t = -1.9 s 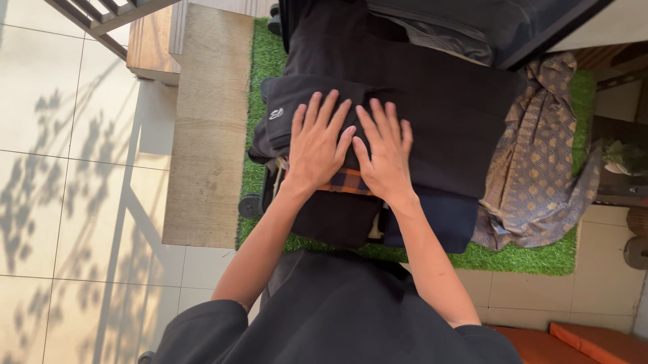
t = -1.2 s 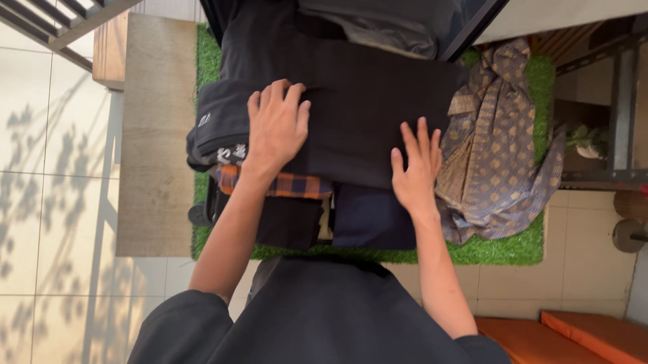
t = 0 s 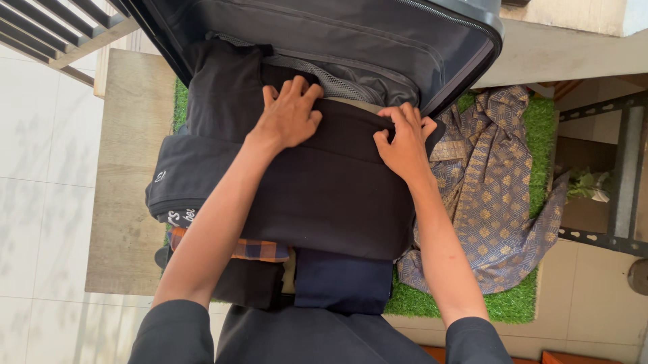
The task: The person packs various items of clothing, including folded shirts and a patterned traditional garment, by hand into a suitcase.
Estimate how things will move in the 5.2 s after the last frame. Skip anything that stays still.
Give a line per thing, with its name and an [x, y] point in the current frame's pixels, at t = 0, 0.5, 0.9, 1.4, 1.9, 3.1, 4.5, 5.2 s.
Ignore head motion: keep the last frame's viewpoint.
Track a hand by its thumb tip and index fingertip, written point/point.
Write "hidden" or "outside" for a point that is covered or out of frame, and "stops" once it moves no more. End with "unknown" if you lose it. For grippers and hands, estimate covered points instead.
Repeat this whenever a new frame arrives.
black T-shirt with white lettering: [299, 172] [298, 171] [298, 169] [301, 171] [301, 188] [305, 186] [293, 187] [255, 192]
left hand: [318, 115]/[319, 94] [287, 109]/[289, 96] [290, 117]/[274, 92] [227, 106]/[218, 107] [206, 149]/[192, 168] [370, 196]/[378, 167] [205, 217]/[210, 222] [173, 180]/[163, 160]
right hand: [383, 135]/[380, 118] [391, 132]/[395, 129] [410, 137]/[412, 130] [438, 167]/[430, 149] [445, 208]/[438, 188] [418, 184]/[425, 168] [396, 193]/[405, 176] [199, 177]/[181, 162]

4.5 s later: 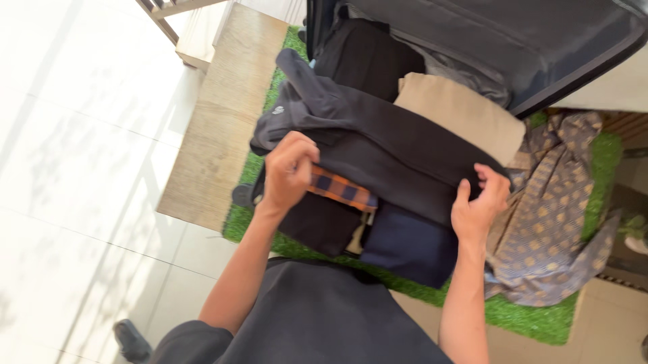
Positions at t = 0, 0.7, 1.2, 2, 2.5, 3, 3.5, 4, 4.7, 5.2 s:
black T-shirt with white lettering: [380, 150] [359, 139] [341, 120] [344, 126] [352, 137] [345, 133] [358, 142] [357, 146] [350, 130] [391, 135]
left hand: [305, 153]/[312, 157] [276, 119]/[275, 97] [261, 110]/[258, 99] [264, 78]/[267, 71] [277, 90]/[271, 83] [281, 93]/[287, 72] [261, 153]/[265, 163] [282, 150]/[287, 155] [291, 109]/[294, 99] [329, 140]/[356, 101]
right hand: [463, 183]/[477, 167] [305, 118]/[296, 100] [323, 113]/[312, 100] [340, 86]/[341, 100] [343, 101]/[353, 97] [289, 112]/[297, 84] [273, 123]/[300, 88] [277, 120]/[301, 90] [288, 112]/[302, 77] [400, 128]/[375, 108]

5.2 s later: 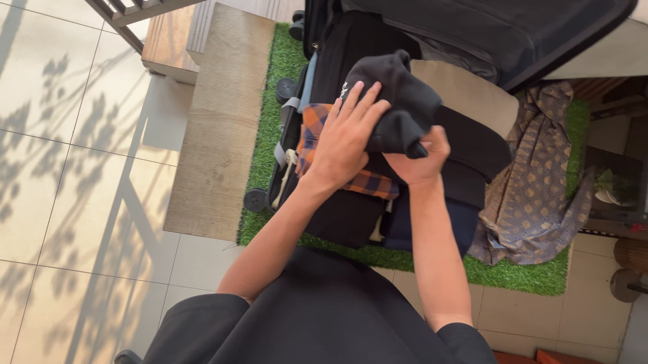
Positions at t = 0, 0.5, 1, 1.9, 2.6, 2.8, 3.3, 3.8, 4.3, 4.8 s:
black T-shirt with white lettering: [420, 131] [434, 136] [443, 143] [447, 149] [447, 151] [447, 152] [449, 151] [449, 156] [457, 155] [479, 160]
left hand: [357, 142]/[385, 102] [433, 181]/[443, 137] [430, 155]/[429, 120] [429, 158]/[430, 123] [426, 159]/[428, 126] [426, 158]/[429, 126] [425, 158]/[427, 126] [426, 154]/[428, 128] [411, 123]/[397, 86] [489, 158]/[479, 103]
right hand: [427, 124]/[399, 106] [444, 136]/[446, 120] [495, 155]/[504, 138] [455, 168]/[483, 150] [488, 170]/[503, 161] [499, 171]/[516, 165] [468, 194]/[473, 191] [505, 198]/[507, 185] [430, 154]/[462, 123] [437, 159]/[458, 132]

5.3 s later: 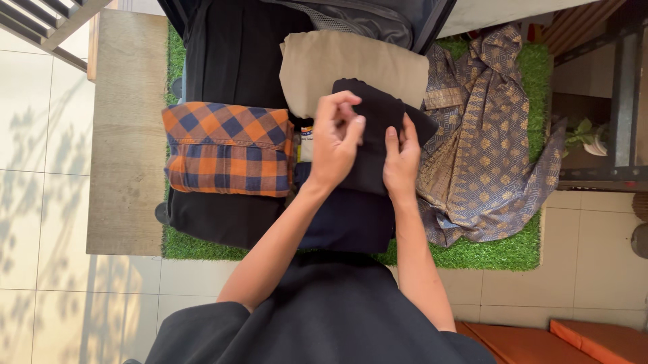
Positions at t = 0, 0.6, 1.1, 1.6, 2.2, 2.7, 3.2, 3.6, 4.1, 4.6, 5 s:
black T-shirt with white lettering: [377, 131] [374, 130] [433, 148] [410, 164] [350, 153] [360, 155] [357, 150] [346, 153] [357, 141] [357, 141] [354, 193]
left hand: [363, 121]/[357, 101] [352, 142]/[330, 115] [409, 169]/[406, 150] [383, 160]/[380, 139] [306, 171]/[322, 142] [305, 158]/[300, 130] [316, 127]/[306, 121] [327, 142]/[313, 116] [355, 134]/[348, 105] [351, 132]/[345, 102] [328, 179]/[323, 149]
right hand: [390, 126]/[396, 107] [367, 154]/[395, 113] [441, 168]/[420, 149] [424, 152]/[398, 137] [394, 156]/[402, 132] [406, 147]/[411, 127] [402, 138]/[407, 129] [381, 141]/[388, 112] [360, 147]/[364, 112] [358, 143]/[366, 108] [412, 179]/[426, 152]

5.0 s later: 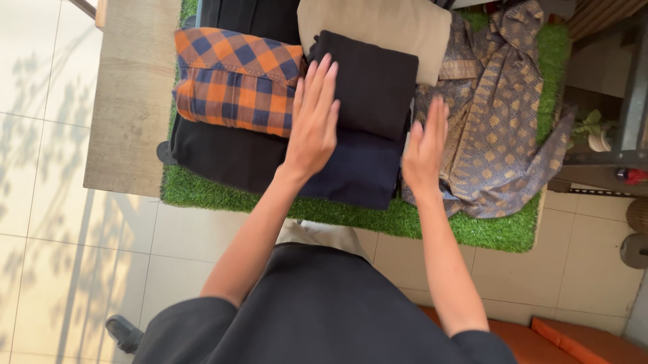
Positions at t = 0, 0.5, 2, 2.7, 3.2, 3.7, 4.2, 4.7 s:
blue and gold patterned batik shirt: [491, 121] [491, 121] [432, 131] [434, 209] [431, 224] [435, 219] [422, 189] [416, 185]
left hand: [333, 104]/[331, 67] [320, 268]/[324, 259] [431, 235]/[420, 223] [407, 295]/[403, 284] [398, 310]/[399, 301] [420, 306]/[420, 289] [461, 251]/[459, 244] [474, 216]/[460, 207]
right hand: [418, 125]/[435, 99] [364, 271]/[369, 252] [451, 224]/[451, 222] [429, 347]/[425, 346] [421, 363]/[413, 358] [476, 285]/[471, 283] [503, 208]/[527, 198] [514, 171]/[524, 158]

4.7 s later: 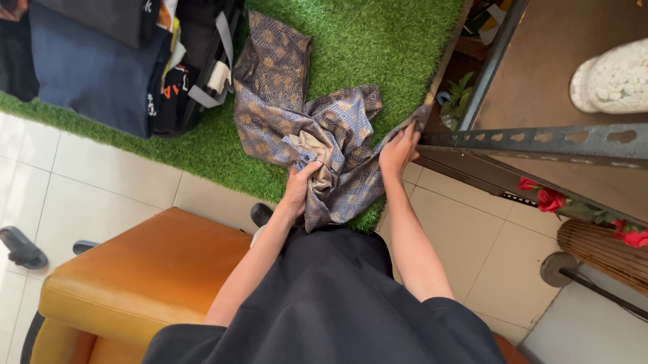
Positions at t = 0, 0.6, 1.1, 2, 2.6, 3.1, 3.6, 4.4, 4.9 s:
blue and gold patterned batik shirt: [319, 142] [312, 126] [308, 164] [292, 179] [195, 154] [48, 91] outside outside outside
left hand: [317, 162]/[317, 155] [304, 149]/[303, 140] [286, 163]/[284, 150] [275, 177]/[277, 164] [123, 146]/[92, 98] outside unknown
right hand: [401, 132]/[414, 119] [365, 122]/[363, 119] [348, 130]/[351, 142] [297, 127]/[284, 130] [275, 84]/[271, 74] outside outside outside [76, 115]/[63, 102]

